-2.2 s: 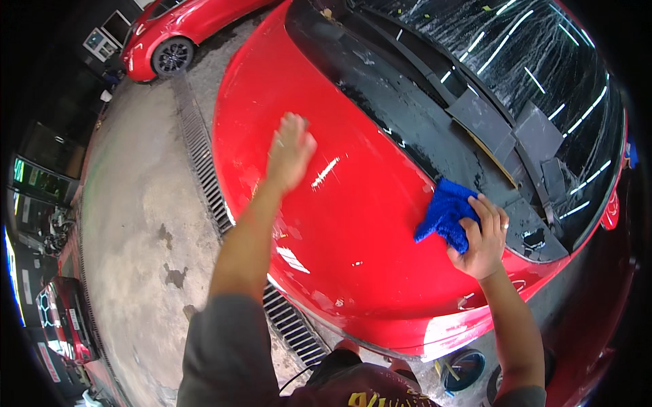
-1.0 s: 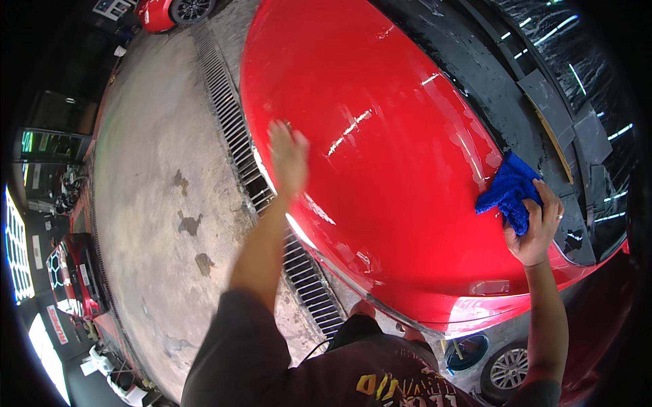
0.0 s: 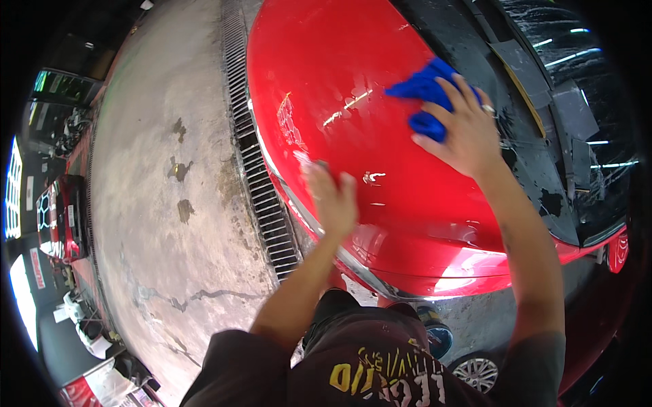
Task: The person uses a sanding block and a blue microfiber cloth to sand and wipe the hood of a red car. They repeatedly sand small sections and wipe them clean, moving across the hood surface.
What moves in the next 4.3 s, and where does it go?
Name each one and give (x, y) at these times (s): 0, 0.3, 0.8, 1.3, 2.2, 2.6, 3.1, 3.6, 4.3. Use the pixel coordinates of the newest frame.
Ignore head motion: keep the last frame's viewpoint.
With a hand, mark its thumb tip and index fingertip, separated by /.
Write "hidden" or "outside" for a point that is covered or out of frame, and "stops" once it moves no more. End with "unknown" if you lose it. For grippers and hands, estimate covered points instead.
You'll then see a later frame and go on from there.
blue microfiber cloth: (430, 94) (437, 144) (497, 199) (503, 196) (381, 47) (379, 38) (379, 7) outside (387, 8)
small grey-green sanding block: (319, 171) (286, 176) hidden hidden (341, 21) (313, 20) (351, 17) (325, 22) hidden
left hand: (352, 176)/(315, 164) (302, 169)/(273, 170) (365, 126)/(333, 115) (441, 141)/(408, 103) (352, 34)/(343, 13) (325, 29)/(317, 13) (358, 39)/(360, 14) (328, 39)/(337, 16) outside
right hand: (423, 136)/(429, 103) (446, 173)/(445, 150) (499, 229)/(506, 214) (503, 231)/(506, 209) (384, 64)/(393, 45) (376, 51)/(391, 38) (375, 12)/(392, 7) outside (383, 12)/(391, 6)

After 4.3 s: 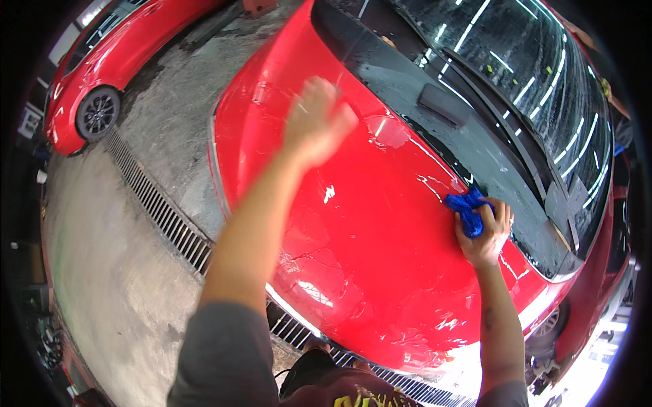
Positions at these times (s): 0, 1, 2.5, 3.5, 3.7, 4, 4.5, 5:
blue microfiber cloth: (468, 209) (468, 209) (456, 194) (453, 178) (462, 183) (462, 185) (463, 188) (456, 191)
small grey-green sanding block: hidden hidden (303, 188) (266, 254) (370, 337) (325, 299) (243, 219) (259, 154)
left hand: (354, 114)/(327, 84) (319, 138)/(296, 113) (328, 203)/(299, 167) (289, 254)/(256, 237) (395, 348)/(365, 332) (297, 278)/(262, 265) (263, 220)/(236, 205) (294, 167)/(267, 131)
right hand: (463, 214)/(478, 212) (464, 212)/(479, 212) (450, 200)/(468, 187) (446, 190)/(468, 168) (455, 193)/(476, 172) unknown

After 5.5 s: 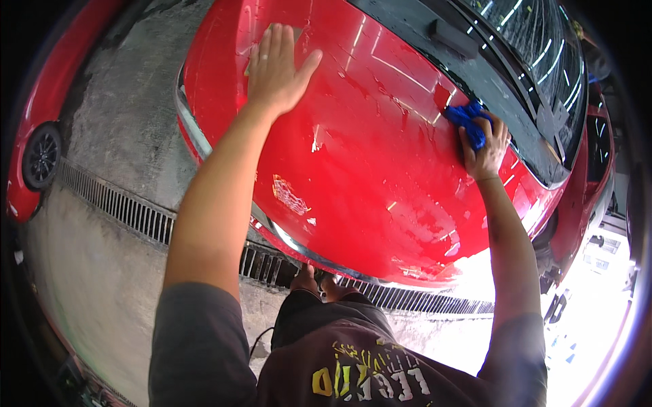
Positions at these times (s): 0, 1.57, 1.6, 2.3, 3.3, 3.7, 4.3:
blue microfiber cloth: (468, 122) (435, 123) (433, 122) (411, 105) (399, 116) (402, 119) (384, 121)
small grey-green sanding block: (277, 48) (262, 136) (262, 128) hidden hidden hidden hidden
left hand: (320, 65)/(286, 31) (297, 148)/(271, 101) (291, 167)/(265, 119) (249, 106)/(212, 97) outside (257, 50)/(252, 12) outside
right hand: (462, 127)/(473, 115) (425, 123)/(441, 123) (426, 122)/(442, 123) (399, 111)/(421, 107) (384, 118)/(404, 119) (388, 116)/(411, 122) (368, 121)/(390, 125)

